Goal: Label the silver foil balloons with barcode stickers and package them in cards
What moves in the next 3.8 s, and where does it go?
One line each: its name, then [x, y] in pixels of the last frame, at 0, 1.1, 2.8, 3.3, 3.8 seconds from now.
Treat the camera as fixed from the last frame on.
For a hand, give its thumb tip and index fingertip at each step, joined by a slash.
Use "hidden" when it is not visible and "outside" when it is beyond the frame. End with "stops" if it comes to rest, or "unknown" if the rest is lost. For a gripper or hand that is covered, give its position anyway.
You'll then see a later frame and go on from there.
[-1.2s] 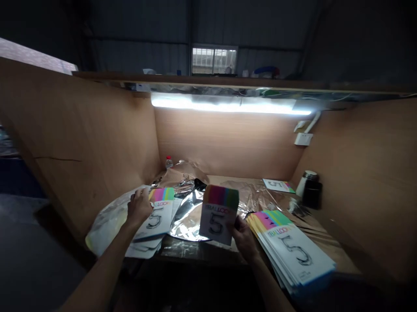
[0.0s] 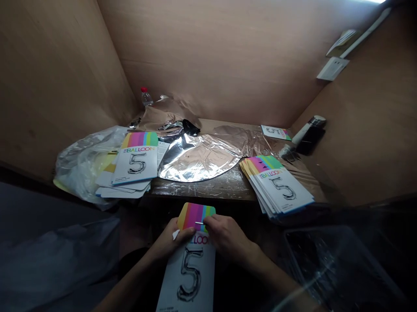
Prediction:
number 5 balloon card with rainbow top: [190, 262] [199, 271] [202, 259] [206, 252] [212, 261]
small white sticker: [176, 234] [189, 245] hidden hidden hidden
left hand: [197, 229]/[197, 233] [208, 236]/[201, 245] [191, 227]/[197, 233] unknown
right hand: [209, 230]/[207, 233] [211, 246]/[209, 245] [211, 244]/[202, 245] [217, 235]/[207, 235] [216, 241]/[209, 243]

